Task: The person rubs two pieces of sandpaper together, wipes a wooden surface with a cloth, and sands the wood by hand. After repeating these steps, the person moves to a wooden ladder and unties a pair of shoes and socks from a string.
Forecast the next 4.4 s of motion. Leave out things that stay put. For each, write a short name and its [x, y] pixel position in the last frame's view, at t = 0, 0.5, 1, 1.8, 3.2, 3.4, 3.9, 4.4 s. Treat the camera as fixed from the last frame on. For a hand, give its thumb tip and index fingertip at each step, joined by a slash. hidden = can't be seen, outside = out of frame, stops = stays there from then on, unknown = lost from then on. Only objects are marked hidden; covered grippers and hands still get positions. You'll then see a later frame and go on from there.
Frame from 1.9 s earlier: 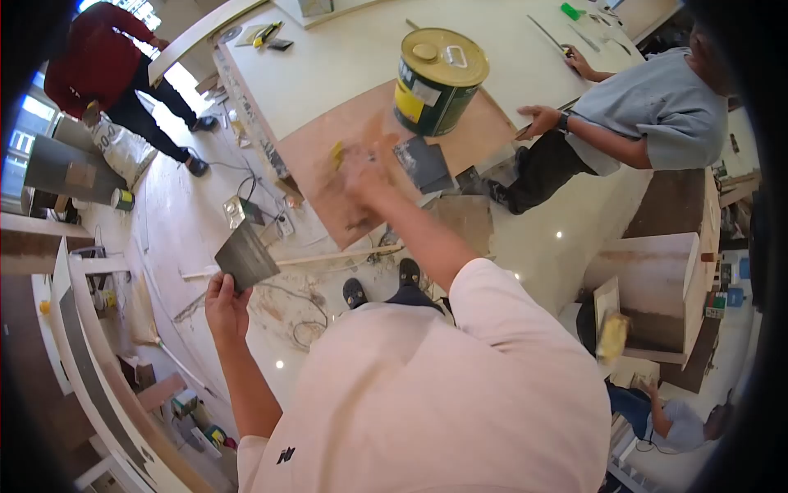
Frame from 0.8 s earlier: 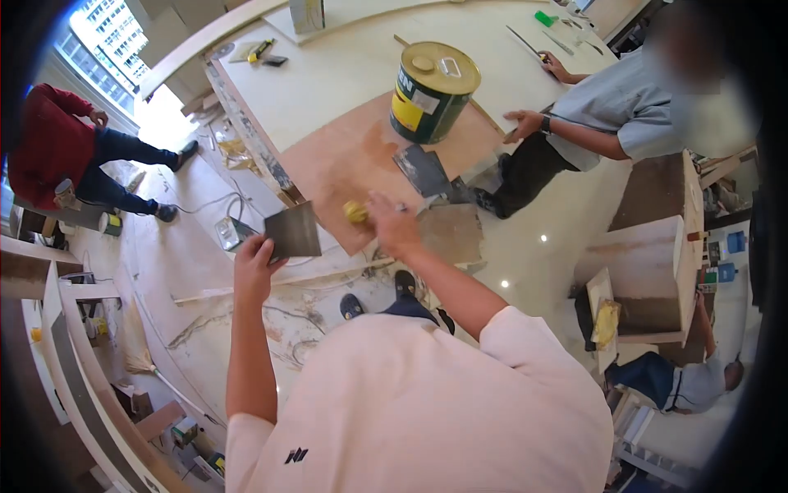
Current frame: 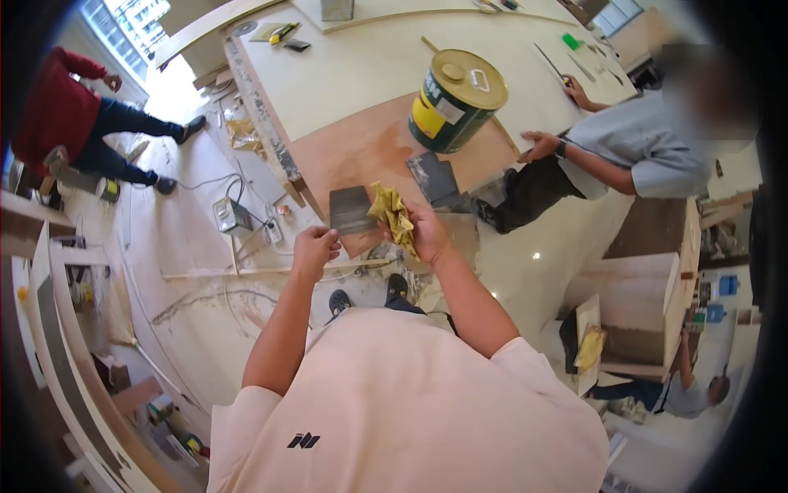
yellow cloth: [393, 217] [359, 210] [352, 221] [318, 201] [340, 166] [340, 166] [357, 154] [331, 145]
dark square sandpaper sheet: [352, 210] [342, 228] [348, 215] [358, 218] [351, 216] [346, 216] [355, 217] [355, 218]
left hand: [335, 230]/[335, 233] [315, 217]/[309, 209] [361, 251]/[363, 230] [333, 221]/[336, 207] [349, 225]/[329, 222] [341, 229]/[317, 219] [357, 173]/[351, 148] [347, 220]/[319, 196]
right hand: [405, 200]/[386, 202] [356, 194]/[346, 192] [383, 226]/[370, 205] [385, 227]/[371, 204] [425, 194]/[447, 171] [419, 199]/[440, 175] [423, 197]/[446, 171] [425, 200]/[445, 173]

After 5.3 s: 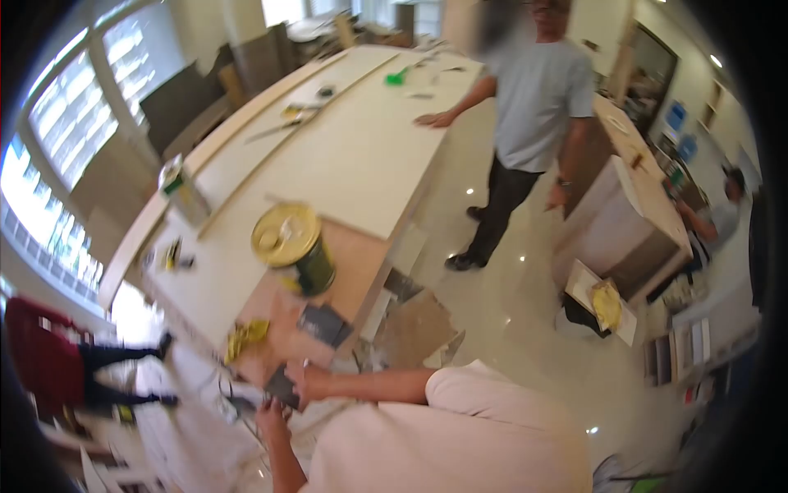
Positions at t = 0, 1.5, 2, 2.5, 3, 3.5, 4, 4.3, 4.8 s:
dark square sandpaper sheet: [283, 387] [271, 397] [273, 414] hidden hidden hidden hidden hidden hidden
blue-grey worn sandpaper sheet: [324, 324] [291, 344] [295, 310] hidden hidden hidden hidden hidden hidden
left hand: [274, 398]/[276, 397] [282, 399]/[281, 394] [270, 420]/[261, 414] outside outside unknown
right hand: [301, 398]/[294, 380] [296, 339]/[289, 342] [292, 312]/[288, 299] [216, 466]/[230, 483] outside unknown

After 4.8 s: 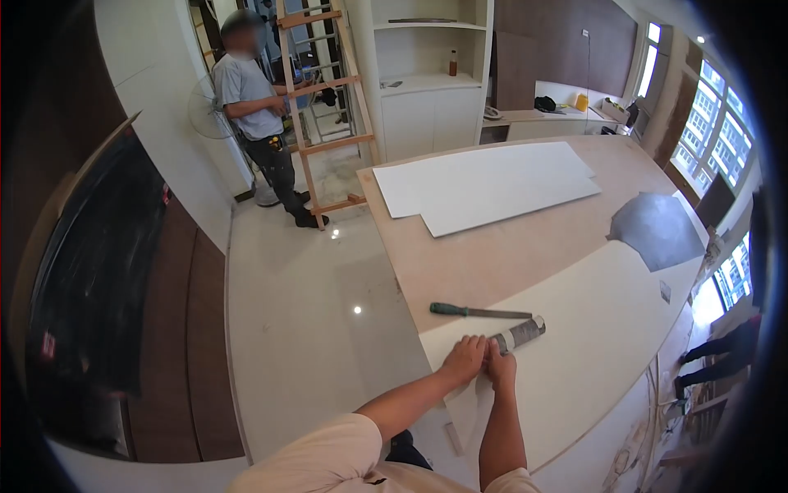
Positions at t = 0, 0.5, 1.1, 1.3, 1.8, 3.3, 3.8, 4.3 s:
left hand: [486, 360]/[484, 340] [367, 275]/[373, 275] [311, 101]/[310, 104] [305, 82]/[305, 83] [318, 88]/[320, 90] [315, 78]/[317, 79] stops
right hand: [497, 341]/[496, 360] [490, 331]/[487, 352] [408, 123]/[409, 123] [348, 97]/[350, 97] [334, 78]/[336, 79] [334, 71]/[336, 72] stops

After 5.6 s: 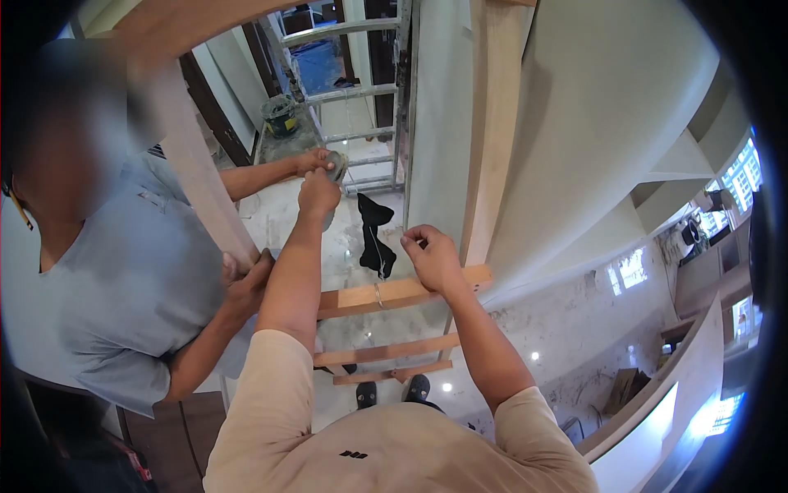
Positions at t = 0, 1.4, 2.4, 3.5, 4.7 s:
pair of grey shoe insoles: [331, 182] [313, 193] [333, 172] [313, 217] [244, 418]
black sock: [372, 216] [372, 216] [372, 216] [358, 158] [249, 395]
black sock: [377, 256] [377, 256] [377, 256] [377, 256] [352, 243]
left hand: [333, 182]/[323, 181] [289, 405]/[289, 401] [329, 180]/[321, 164] [301, 215]/[302, 180] [231, 453]/[215, 430]
right hand: [405, 240]/[408, 238] [349, 163]/[348, 159] [377, 160]/[375, 160] [358, 152]/[354, 130] [396, 204]/[397, 195]

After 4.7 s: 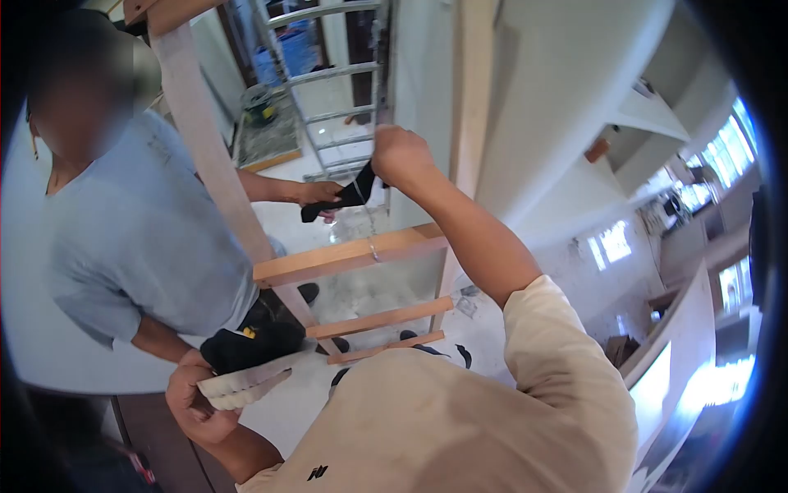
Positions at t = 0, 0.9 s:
pair of grey shoe insoles: [244, 385] [325, 397]
black sock: [250, 346] [338, 438]
black sock: [345, 195] [509, 468]
left hand: [234, 406]/[216, 381] [301, 450]/[308, 437]
right hand: [385, 154]/[386, 147] [506, 463]/[520, 452]

